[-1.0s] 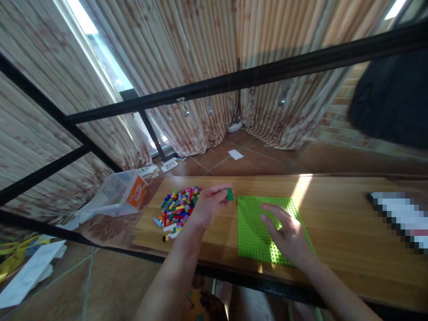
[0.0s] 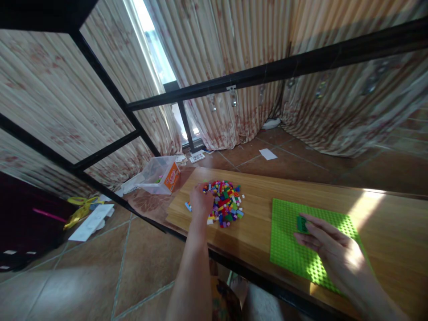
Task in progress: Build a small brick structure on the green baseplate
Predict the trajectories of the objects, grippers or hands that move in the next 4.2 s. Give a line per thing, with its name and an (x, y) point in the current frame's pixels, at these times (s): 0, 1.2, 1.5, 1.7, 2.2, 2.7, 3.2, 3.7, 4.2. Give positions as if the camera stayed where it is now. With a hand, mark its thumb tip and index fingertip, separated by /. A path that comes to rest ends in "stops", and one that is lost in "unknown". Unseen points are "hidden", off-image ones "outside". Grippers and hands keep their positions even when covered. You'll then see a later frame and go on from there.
dark green rectangular brick: (302, 224) (322, 216) (312, 220) (306, 219) (304, 222) (305, 222) (304, 221) (302, 218) (290, 214)
left hand: (208, 192)/(210, 185) (286, 218)/(290, 213) (285, 216)/(287, 211) (285, 216)/(288, 207) (288, 215)/(291, 210) (288, 213)/(293, 207) (287, 211)/(291, 207) (280, 210)/(285, 205) (277, 209)/(279, 204)
right hand: (309, 225)/(305, 219) (325, 220)/(324, 214) (317, 224)/(312, 217) (314, 225)/(305, 217) (312, 229)/(301, 219) (312, 228)/(300, 218) (311, 227)/(300, 219) (311, 224)/(298, 216) (298, 217)/(288, 213)

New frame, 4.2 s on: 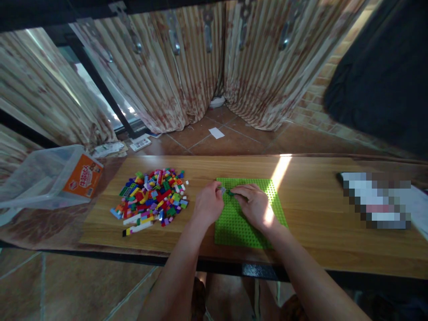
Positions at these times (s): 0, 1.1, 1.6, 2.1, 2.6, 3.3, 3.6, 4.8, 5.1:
green baseplate: (248, 212) (248, 212) (245, 215) (248, 224) stops
dark green rectangular brick: (230, 193) (230, 192) (229, 196) (227, 201) (231, 202) (229, 201) stops
gray brick: (221, 190) (223, 191) (224, 192) (223, 202) (226, 205) hidden hidden hidden hidden
left hand: (219, 191)/(221, 185) (220, 192)/(222, 186) (221, 192)/(223, 189) (220, 202)/(227, 199) (216, 195)/(222, 197) (223, 199)/(227, 200) (226, 198)/(228, 200) (224, 199)/(224, 200) (228, 201)/(228, 201)
right hand: (236, 194)/(228, 193) (235, 193)/(228, 194) (243, 200)/(227, 196) (242, 208)/(229, 201) (240, 202)/(235, 200) (240, 201)/(232, 200) stops

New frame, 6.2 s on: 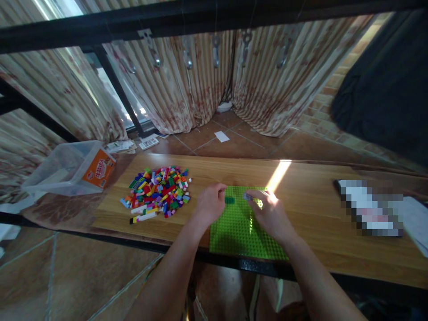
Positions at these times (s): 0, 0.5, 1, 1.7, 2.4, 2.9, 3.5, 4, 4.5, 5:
small orange brick: hidden hidden hidden hidden (236, 191) (239, 194) (237, 199) stops
left hand: (222, 192)/(227, 190) (214, 193)/(219, 191) (176, 180)/(181, 175) (183, 180)/(183, 180) (235, 193)/(241, 193) (225, 184)/(229, 186) (228, 194)/(234, 195) (231, 196)/(235, 197) stops
right hand: (250, 199)/(245, 195) (248, 201)/(243, 196) (248, 202)/(244, 197) (248, 202)/(243, 197) (247, 199)/(244, 191) (242, 199)/(239, 196) (239, 203)/(235, 197) stops

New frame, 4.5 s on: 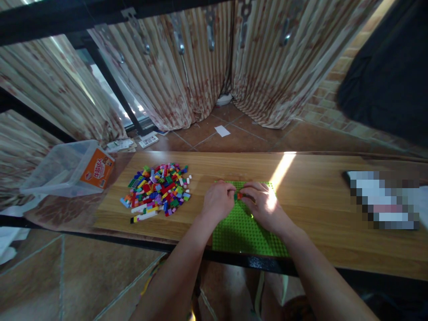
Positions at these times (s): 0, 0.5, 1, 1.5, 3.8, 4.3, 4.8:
left hand: (232, 191)/(236, 192) (235, 193)/(238, 195) (236, 193)/(239, 195) (235, 194)/(239, 196) (240, 193)/(242, 194) (246, 197)/(245, 198) (243, 199)/(243, 197)
right hand: (243, 197)/(238, 194) (242, 197)/(236, 195) (242, 196)/(237, 195) (248, 200)/(245, 186) (252, 192)/(249, 195) (252, 198)/(249, 198) (248, 198)/(246, 193)

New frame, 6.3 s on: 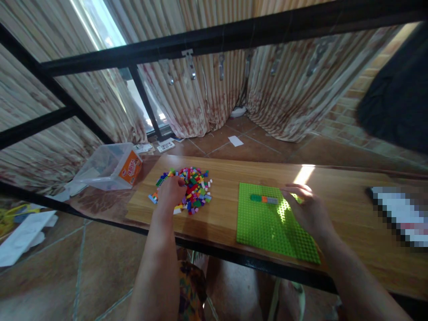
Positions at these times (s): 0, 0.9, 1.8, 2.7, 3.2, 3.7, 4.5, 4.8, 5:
green baseplate: (273, 220) (273, 220) (273, 220) (273, 220) (273, 220) (273, 220) (273, 220) (263, 215) (262, 215)
blue brick: hidden hidden hidden (270, 190) (270, 193) (242, 196) (247, 193) (273, 209) (273, 209)
small green brick: hidden hidden hidden (259, 190) (259, 191) (218, 174) (231, 190) (241, 197) (246, 198)
left hand: (184, 188)/(185, 186) (188, 184)/(194, 177) (198, 178)/(200, 175) (263, 194)/(265, 190) (264, 196)/(263, 192) (225, 179)/(221, 177) (229, 193)/(233, 189) (242, 200)/(243, 196) (247, 201)/(247, 198)
right hand: (284, 192)/(280, 193) (282, 195)/(277, 196) (284, 195)/(278, 195) (271, 194)/(267, 188) (263, 197)/(261, 189) (234, 197)/(235, 191) (249, 193)/(247, 190) (274, 203)/(268, 201) (273, 207)/(268, 203)

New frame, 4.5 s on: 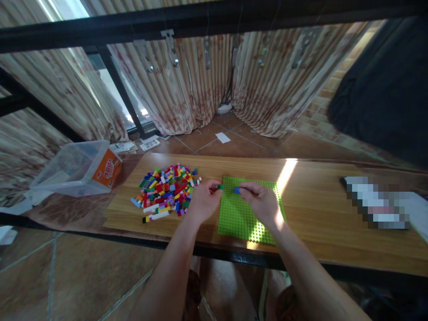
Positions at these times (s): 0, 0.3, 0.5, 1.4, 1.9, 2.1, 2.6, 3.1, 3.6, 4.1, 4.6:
blue brick: (237, 190) (263, 204) (263, 204) (235, 193) stops
small green brick: (221, 187) (231, 194) (236, 195) (228, 196) (228, 197) (229, 198) hidden hidden hidden hidden hidden
left hand: (220, 191)/(223, 187) (233, 197)/(234, 192) (238, 198)/(237, 195) (227, 198)/(232, 194) (230, 200)/(234, 200) (229, 200)/(234, 201) (223, 194)/(227, 198) (229, 196)/(231, 201) (230, 196)/(232, 199) (220, 189)/(223, 188) (229, 194)/(230, 196)
right hand: (240, 190)/(237, 186) (263, 198)/(258, 196) (263, 202)/(258, 198) (243, 192)/(236, 189) (239, 197)/(232, 192) (238, 197)/(232, 192) (242, 196)/(236, 194) (241, 200)/(236, 200) (240, 197)/(237, 198) (241, 198)/(238, 197) (238, 201)/(237, 198)

